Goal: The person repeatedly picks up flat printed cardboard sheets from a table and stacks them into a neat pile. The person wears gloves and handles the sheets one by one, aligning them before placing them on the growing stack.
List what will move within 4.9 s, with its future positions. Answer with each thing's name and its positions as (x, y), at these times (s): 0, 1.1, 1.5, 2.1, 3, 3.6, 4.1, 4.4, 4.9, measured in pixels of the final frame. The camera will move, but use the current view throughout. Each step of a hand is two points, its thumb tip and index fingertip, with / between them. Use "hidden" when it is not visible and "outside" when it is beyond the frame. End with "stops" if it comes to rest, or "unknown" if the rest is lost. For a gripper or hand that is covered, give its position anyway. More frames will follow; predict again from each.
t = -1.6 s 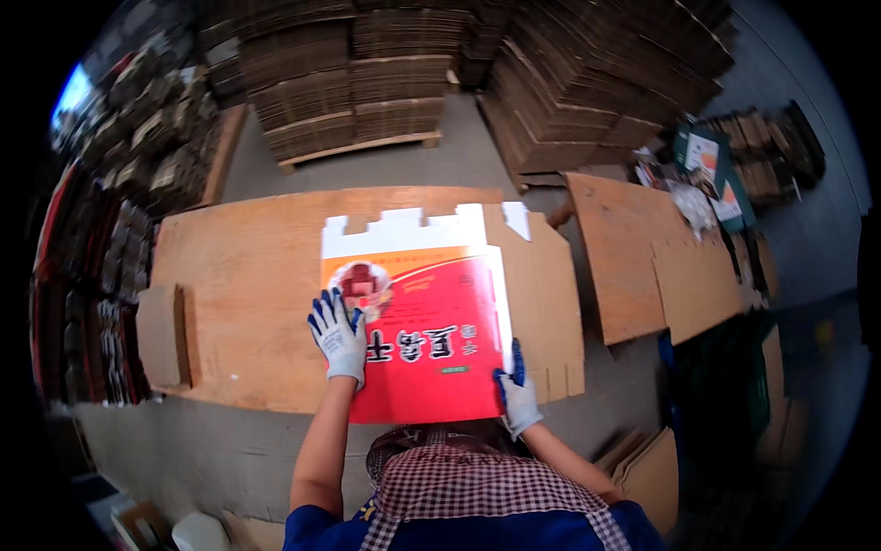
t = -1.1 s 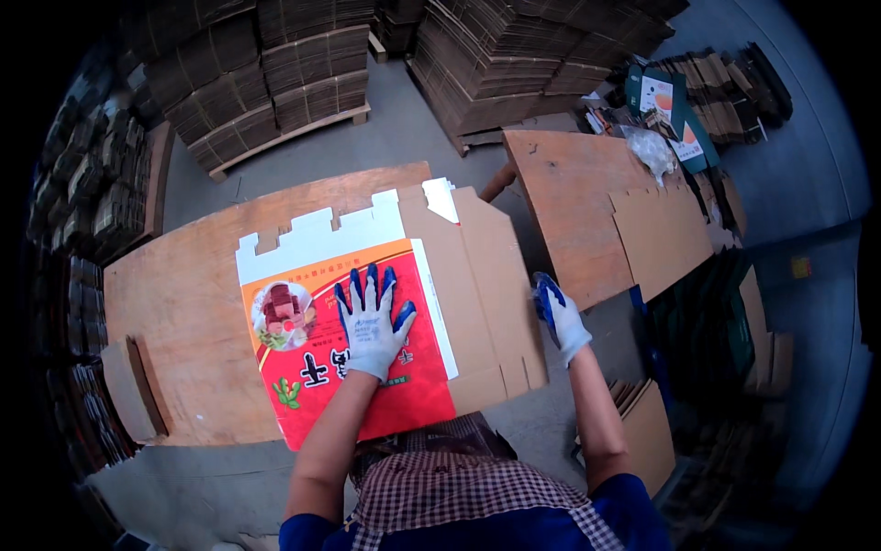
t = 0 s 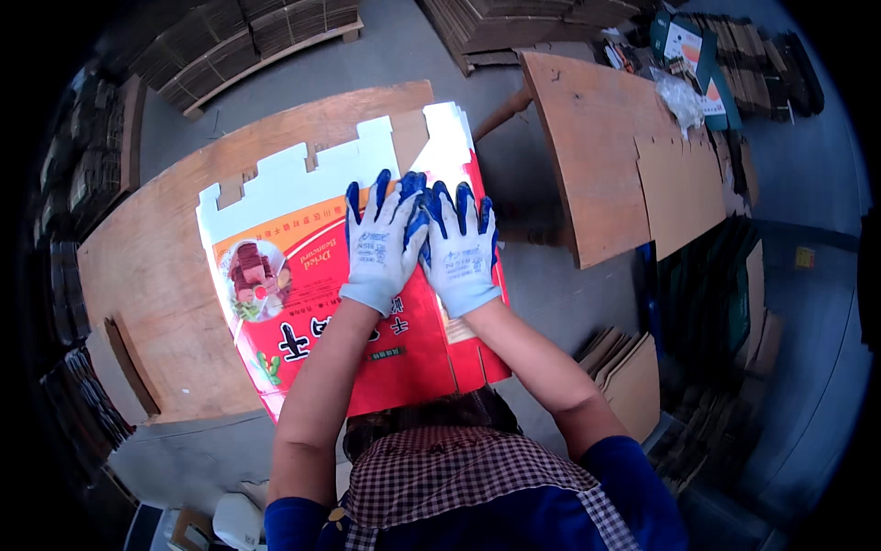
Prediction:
red printed cardboard box blank: (358, 282) (360, 249) (360, 249) (360, 249) hidden hidden hidden hidden hidden
red printed cardboard box blank: (681, 189) (664, 192) (643, 206) (744, 233) (363, 270) (353, 270) (351, 271) (352, 272) (357, 250)
left hand: (416, 225)/(412, 189) (397, 233)/(384, 187) (408, 236)/(389, 185) (275, 279)/(222, 274) (394, 257)/(371, 215) (425, 254)/(404, 210) (413, 251)/(403, 208) (418, 220)/(414, 185) (412, 224)/(402, 181)
right hand: (423, 243)/(429, 202) (598, 230)/(614, 234) (594, 266)/(598, 243) unknown

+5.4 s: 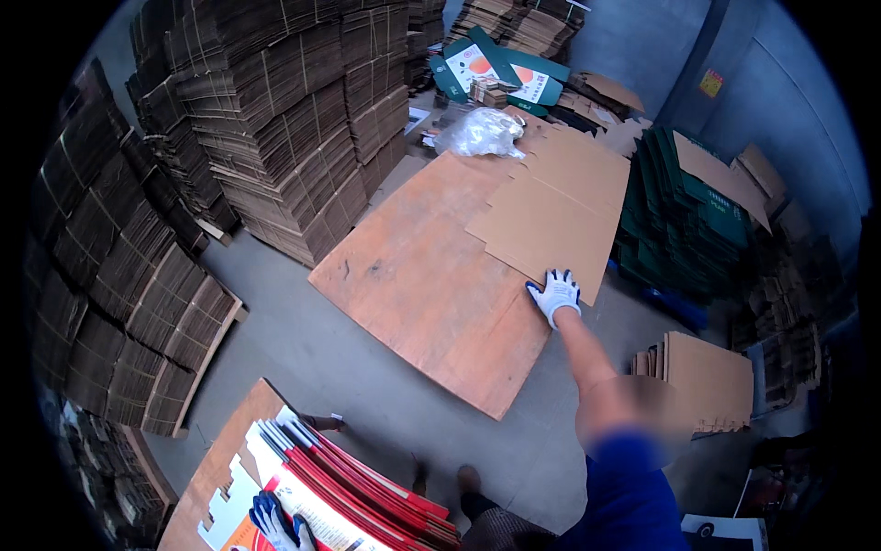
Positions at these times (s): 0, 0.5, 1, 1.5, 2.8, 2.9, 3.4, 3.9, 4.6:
red printed cardboard box blank: (551, 218) (526, 292) (455, 347) outside outside outside outside outside (308, 508)
left hand: (303, 516)/(270, 493) (303, 513)/(273, 490) outside/(314, 534) outside (305, 540)/(272, 528) (332, 529)/(299, 509) (335, 530)/(301, 509) (331, 529)/(299, 506) (311, 500)/(286, 477)
right hand: (529, 285)/(551, 270) (520, 388)/(512, 359) (595, 350)/(588, 271) outside/(373, 512) (389, 538)/(387, 514) (415, 464)/(422, 437) (358, 503)/(334, 477) (333, 506)/(310, 480) (444, 545)/(430, 517)

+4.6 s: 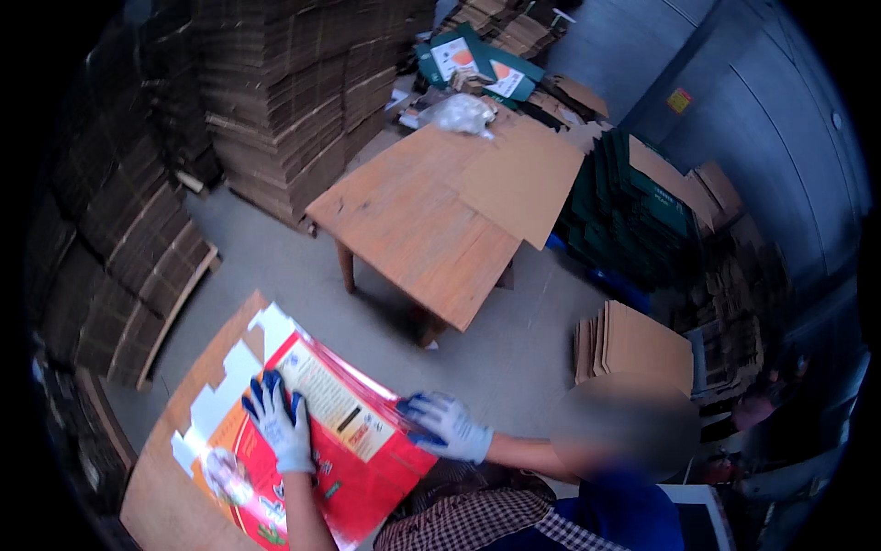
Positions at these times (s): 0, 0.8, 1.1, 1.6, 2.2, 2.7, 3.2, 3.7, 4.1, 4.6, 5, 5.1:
red printed cardboard box blank: (523, 182) (540, 164) (595, 133) (480, 238) (461, 214) (454, 201) (463, 200) (471, 226) (451, 261) (392, 286) hidden hidden
red printed cardboard box blank: hidden hidden (517, 190) (517, 190) (517, 190) (517, 190) (517, 190) (520, 185) (569, 139) (489, 218) (439, 282) (438, 278)
left hand: (295, 400)/(273, 377) (429, 341)/(393, 323) (421, 317)/(402, 304) (435, 316)/(409, 298) (454, 289)/(440, 273) (456, 281)/(445, 264) (456, 246)/(447, 232) (431, 269)/(410, 248) (359, 321)/(350, 329) (362, 320)/(368, 324) (406, 299)/(380, 287) (430, 289)/(408, 272)
right hand: (418, 440)/(407, 407) (523, 244)/(515, 228) (548, 222)/(534, 184) (494, 303)/(490, 286) (481, 253)/(474, 236) (460, 255)/(454, 234) (480, 291)/(477, 270) (539, 246)/(531, 227) (620, 189)/(613, 164) (596, 222)/(587, 211) (500, 307)/(498, 305) (499, 308)/(500, 307)

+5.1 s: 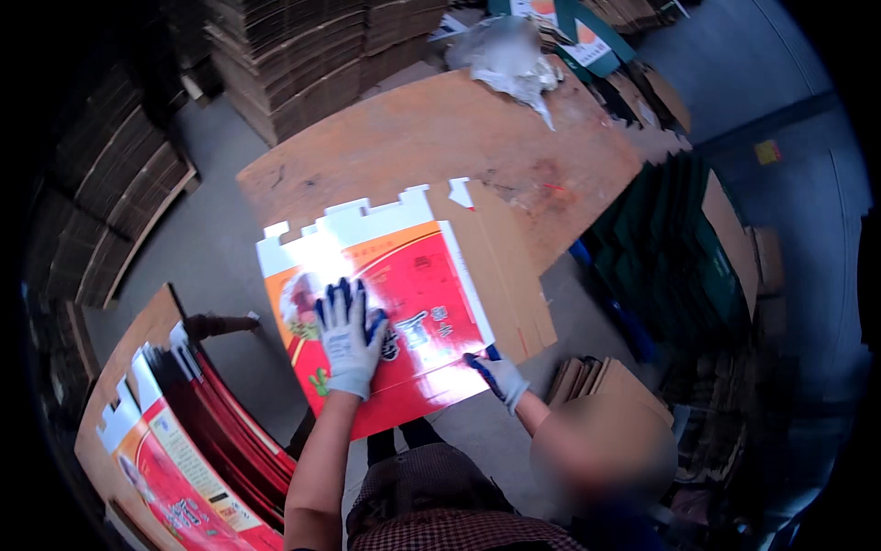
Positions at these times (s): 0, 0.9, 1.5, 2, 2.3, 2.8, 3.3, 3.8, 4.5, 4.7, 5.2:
red printed cardboard box blank: (396, 306) (392, 297) (387, 298) (393, 299) (389, 309) (410, 268) (213, 410) (188, 468) (188, 454) (181, 456) (170, 470)
left hand: (379, 323)/(355, 290) (421, 319)/(405, 282) (423, 322)/(407, 289) (448, 257)/(436, 230) (380, 271)/(345, 240) (305, 332)/(294, 329) (144, 473)/(130, 465) (143, 477)/(149, 472) (154, 469)/(173, 456) (153, 482)/(170, 470) (168, 523)/(178, 510)
right hand: (469, 360)/(473, 353) (513, 285)/(508, 268) (446, 267)/(443, 241) (454, 295)/(461, 264) (495, 315)/(503, 294) (530, 275)/(539, 257) (424, 321)/(420, 278) (267, 412)/(258, 409) unknown

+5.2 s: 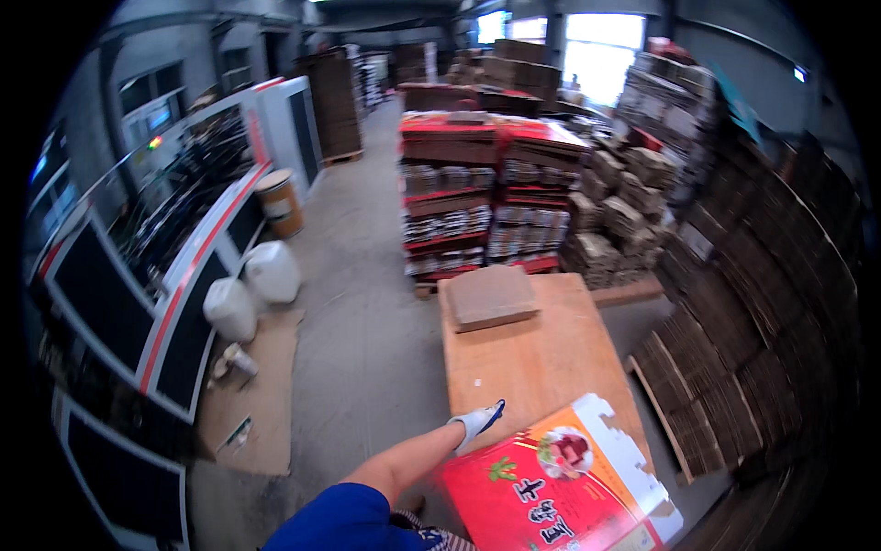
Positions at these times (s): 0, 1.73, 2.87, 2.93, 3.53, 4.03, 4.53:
left hand: (498, 405)/(495, 416) (286, 522)/(310, 528) (259, 517)/(274, 521) (251, 511)/(265, 516) outside/(380, 549) outside outside
right hand: (618, 504)/(602, 496) (304, 387)/(312, 392) (264, 406)/(274, 411) (262, 399)/(272, 405) (243, 417)/(254, 421) (216, 478)/(225, 472) outside

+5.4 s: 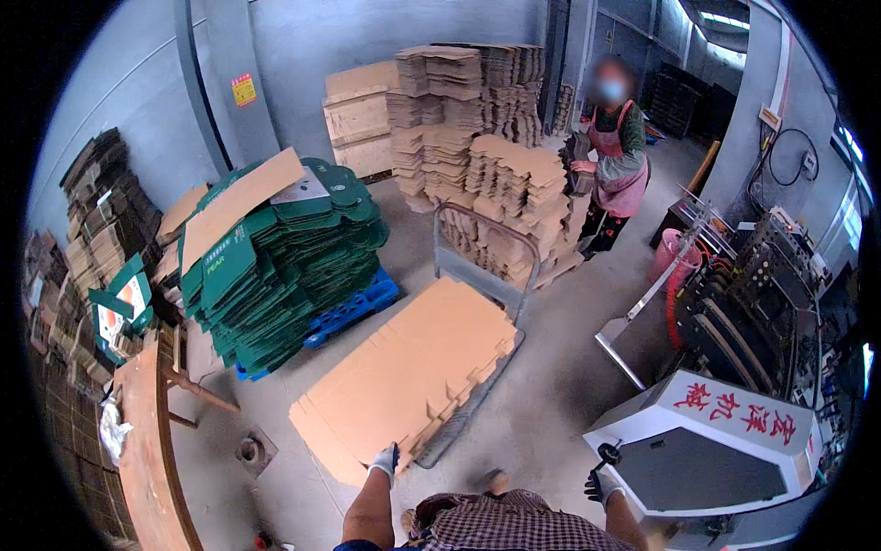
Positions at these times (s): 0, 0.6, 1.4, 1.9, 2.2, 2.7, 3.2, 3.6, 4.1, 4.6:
stack of brown die-cut cardboard: (520, 163) (520, 163) (520, 163) (520, 163) (524, 169) (532, 160) (534, 162) (528, 164) (515, 181) (490, 184)
left hand: (399, 438)/(406, 449) (443, 397)/(447, 410) (472, 278)/(479, 283) (483, 187)/(484, 205) (496, 181)/(499, 192) (508, 175)/(503, 181) (506, 169)/(508, 177) (498, 175)/(500, 186) (489, 163)/(484, 169) (483, 176)/(480, 186)
right hand: (596, 470)/(593, 478) (606, 411)/(597, 421) (581, 301)/(576, 306) (569, 169)/(564, 178) (543, 170)/(545, 184) (549, 167)/(550, 177) (544, 164)/(546, 175) (546, 166)/(543, 178) (614, 177)/(609, 181) (576, 211)/(570, 217)

